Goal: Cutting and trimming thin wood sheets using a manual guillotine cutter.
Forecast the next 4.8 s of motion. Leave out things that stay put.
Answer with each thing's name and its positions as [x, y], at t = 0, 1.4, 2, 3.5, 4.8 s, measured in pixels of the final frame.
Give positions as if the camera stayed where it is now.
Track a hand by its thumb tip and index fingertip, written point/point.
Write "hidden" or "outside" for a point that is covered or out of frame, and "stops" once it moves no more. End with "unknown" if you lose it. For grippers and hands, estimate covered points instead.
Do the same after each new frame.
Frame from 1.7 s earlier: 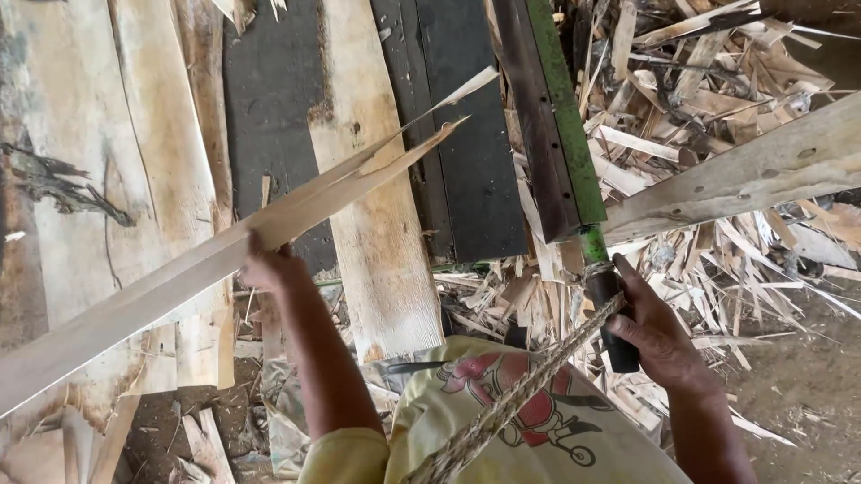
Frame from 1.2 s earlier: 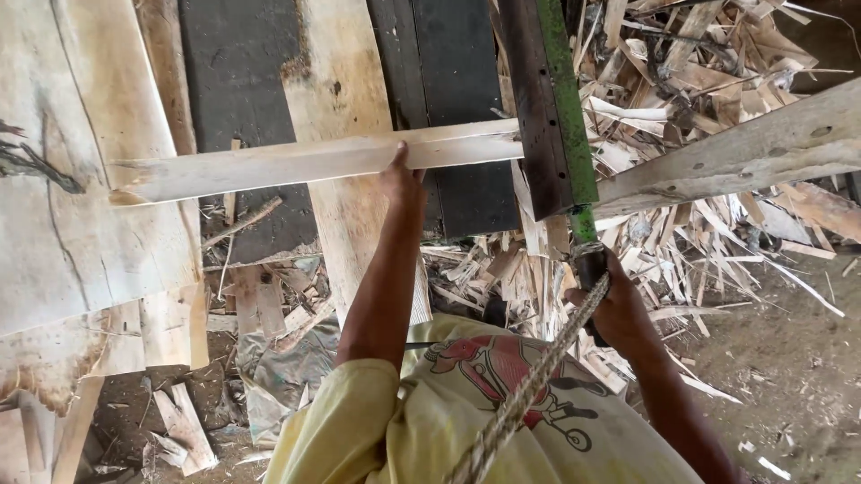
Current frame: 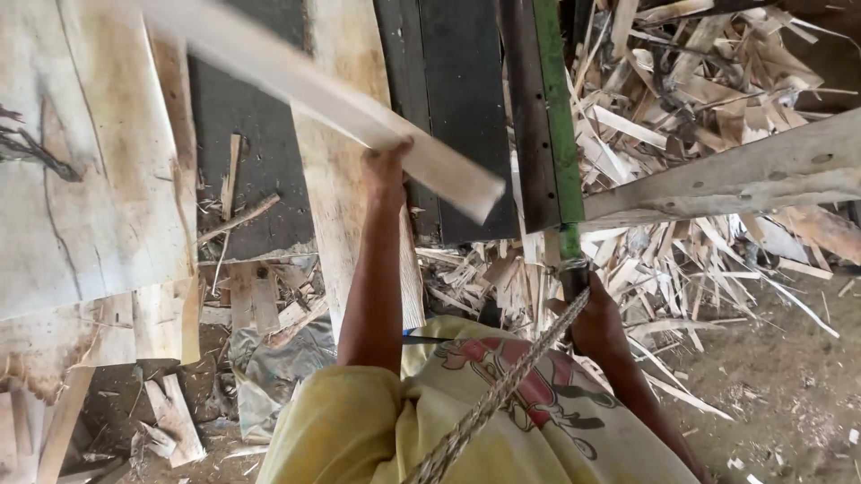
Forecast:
long narrow veneer strip: [316, 91] [362, 120] [336, 90] hidden hidden
green guillotine blade lever with black handle: [545, 121] [583, 138] [546, 117] hidden [586, 58]
long notched veneer sheet: [347, 168] [347, 168] [347, 168] [347, 168] [413, 202]
left hand: [399, 137]/[387, 135] [329, 118]/[303, 119] [313, 149]/[301, 158] outside [414, 310]/[415, 292]
right hand: [551, 303]/[570, 283] [600, 297]/[615, 266] [552, 281]/[575, 258] outside [464, 299]/[463, 283]

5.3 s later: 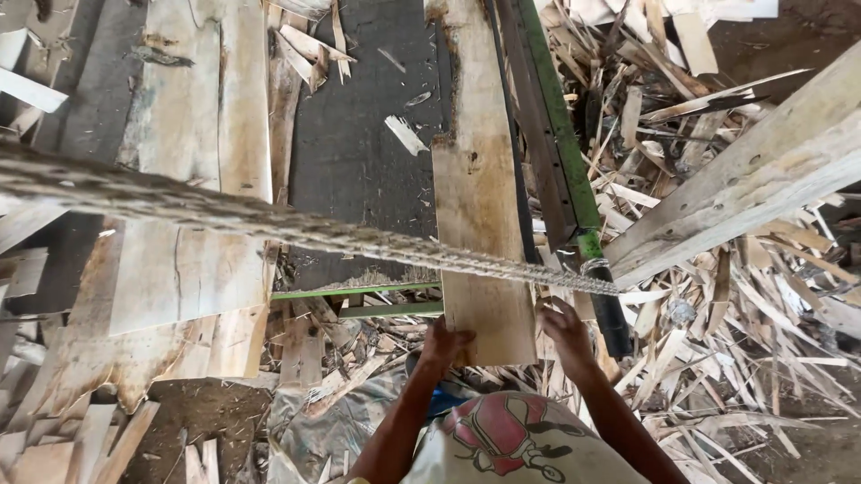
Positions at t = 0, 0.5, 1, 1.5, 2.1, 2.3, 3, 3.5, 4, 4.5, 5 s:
green guillotine blade lever with black handle: [554, 128] [560, 126] [546, 140] [561, 152] [559, 169] [546, 175] [558, 149] [553, 138] [553, 143] [562, 153] [553, 149]
long notched veneer sheet: [478, 175] [494, 165] [488, 162] [490, 164] [492, 166] [489, 163] [469, 168] [465, 164] [490, 144] [499, 192] [496, 197]
left hand: [473, 334]/[470, 318] [487, 297]/[476, 280] [487, 276]/[479, 263] [487, 264]/[475, 250] [489, 255]/[483, 247] [489, 254]/[483, 248] [471, 290]/[424, 266] [514, 284]/[489, 247] [464, 254]/[460, 220] [476, 331]/[486, 312] [495, 328]/[497, 319]
right hand: [543, 318]/[548, 299] [583, 307]/[597, 265] [580, 311]/[596, 265] [595, 317]/[611, 274] [591, 317]/[609, 282] [566, 328]/[581, 304] [590, 309]/[607, 283] [587, 309]/[605, 281] [583, 311]/[598, 284] [582, 309]/[599, 288] [518, 327]/[524, 326]

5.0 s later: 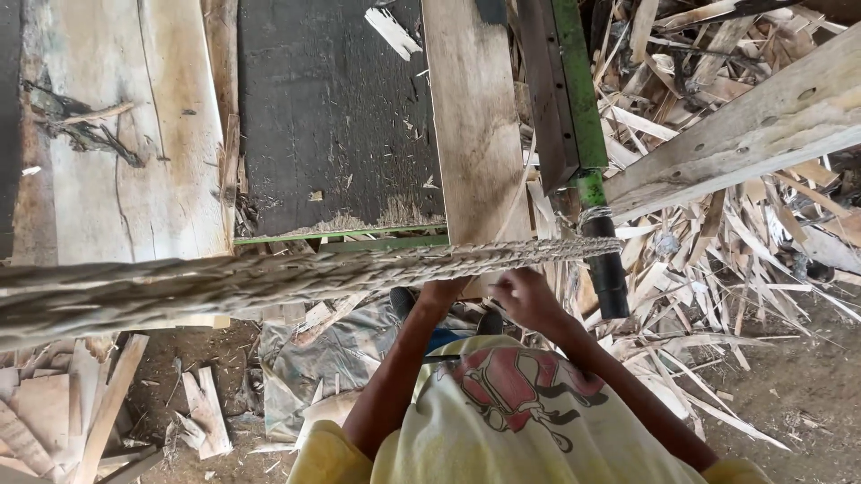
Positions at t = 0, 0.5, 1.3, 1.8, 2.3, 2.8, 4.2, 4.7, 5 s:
long notched veneer sheet: [478, 134] [472, 111] [448, 123] [246, 191] outside outside hidden hidden hidden
dark ragged bark scraps: [81, 125] [81, 125] [81, 125] [81, 125] [81, 125] [81, 125] [81, 125] [81, 125] [79, 156]
left hand: [470, 277]/[472, 268] [455, 252]/[460, 249] [441, 242]/[438, 245] [300, 318]/[295, 305] outside [159, 416]/[170, 405] [92, 261]/[64, 267] [109, 269]/[85, 279] [111, 271]/[84, 278]
right hand: [494, 283]/[501, 282] [489, 322]/[500, 318] [506, 294]/[500, 286] [408, 294]/[406, 295] [142, 345]/[142, 343] [191, 441]/[198, 430] [210, 290]/[211, 275] [126, 208]/[103, 167] [127, 190]/[103, 156]

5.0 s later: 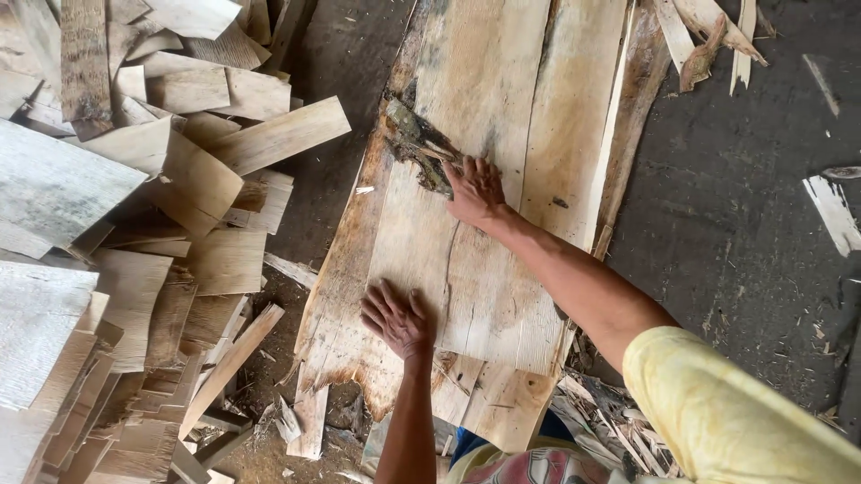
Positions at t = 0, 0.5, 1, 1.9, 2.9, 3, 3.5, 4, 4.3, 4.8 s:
dark ragged bark scraps: [421, 145] [444, 145] [554, 227] hidden hidden hidden hidden hidden hidden hidden
small white veneer scrap: [834, 214] [834, 214] [834, 214] [806, 216] hidden hidden hidden hidden hidden hidden
bunch of pointed veneer offcuts: [702, 34] [702, 34] [702, 34] [702, 34] [702, 34] [702, 34] [687, 11] outside hidden hidden
thin pale veneer sliver: [743, 47] [743, 47] [743, 47] [743, 47] [743, 47] [743, 47] [743, 47] [743, 47] [743, 47] [747, 13]
left hand: [414, 289]/[379, 280] [407, 287]/[372, 279] [404, 284]/[368, 277] [564, 166]/[525, 146] [573, 157]/[530, 139] [572, 158]/[529, 140] [574, 158]/[530, 141] [574, 153]/[530, 135] stops
right hand: [454, 203]/[448, 157] [468, 172]/[470, 175] [559, 287]/[554, 262] [811, 242]/[834, 216] outside [827, 44]/[860, 27] [671, 53]/[715, 1] outside [822, 26]/[856, 8] [731, 63]/[738, 61]

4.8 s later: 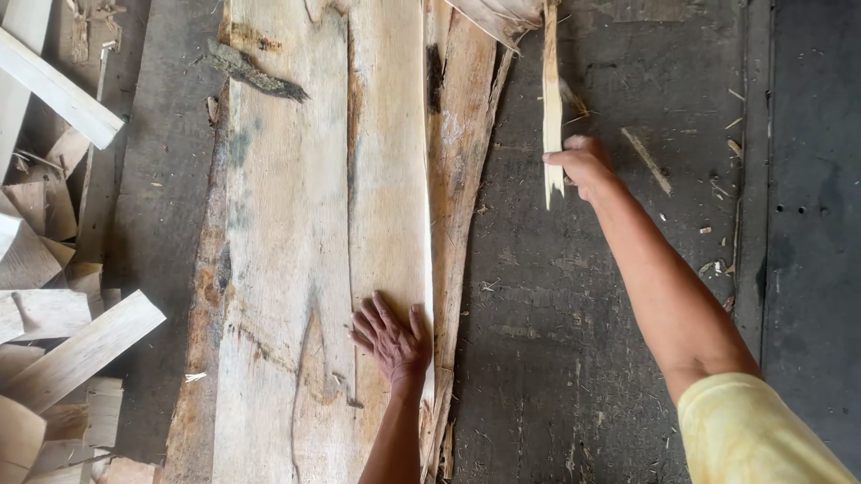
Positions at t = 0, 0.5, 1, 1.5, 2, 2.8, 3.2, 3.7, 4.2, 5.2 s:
stack of wide cracked veneer sheets: [326, 249] [326, 249] [326, 249] [326, 249] [326, 249] [297, 264] [313, 283] [313, 270] [337, 221] [403, 211]
thin pale veneer sliver: [552, 108] [576, 95] hidden hidden hidden hidden hidden hidden hidden hidden
broad ragged veneer offcut: [498, 16] [498, 16] [514, 13] [664, 10] hidden hidden hidden hidden hidden hidden
left hand: [413, 305]/[370, 292] [415, 301]/[373, 288] [420, 301]/[378, 290] [418, 301]/[375, 288] [414, 298]/[373, 287] [321, 346]/[323, 341] [239, 366]/[258, 368] [287, 374]/[281, 366] [419, 376]/[389, 334] [416, 434]/[417, 416]
right hand: [554, 160]/[565, 150] [596, 72]/[609, 64] [515, 30]/[517, 36] [662, 72]/[659, 71] [788, 159]/[787, 160] [315, 294]/[335, 269] [368, 290]/[383, 253] [394, 313]/[412, 288] [406, 242]/[419, 241] [464, 298]/[465, 283]

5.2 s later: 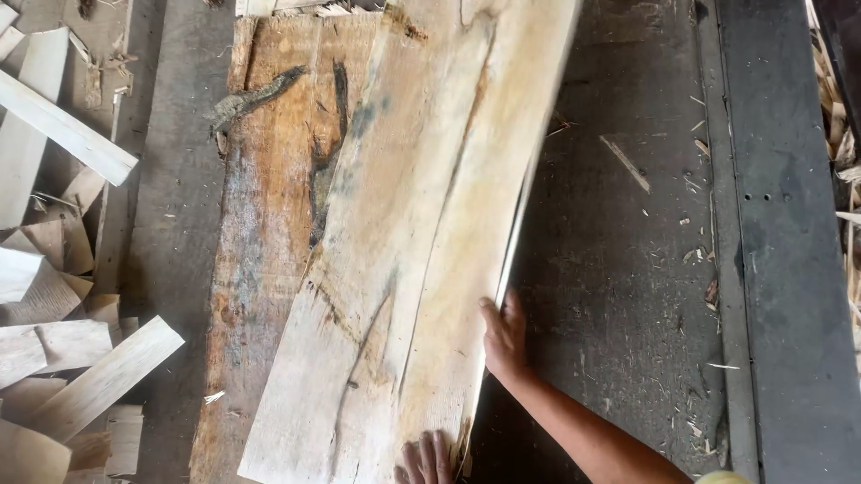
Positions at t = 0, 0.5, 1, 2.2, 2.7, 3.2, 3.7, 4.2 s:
stack of wide cracked veneer sheets: [410, 229] [393, 190] [397, 272] [405, 222] stops
left hand: [438, 454]/[437, 433] [416, 420]/[420, 366] [402, 452]/[387, 428] [510, 238]/[485, 210] [501, 240]/[483, 215] [507, 274]/[481, 246] [489, 279]/[477, 258] outside/[383, 474]
right hand: [483, 301]/[482, 288] [461, 221]/[473, 206] [449, 401]/[458, 386] unknown

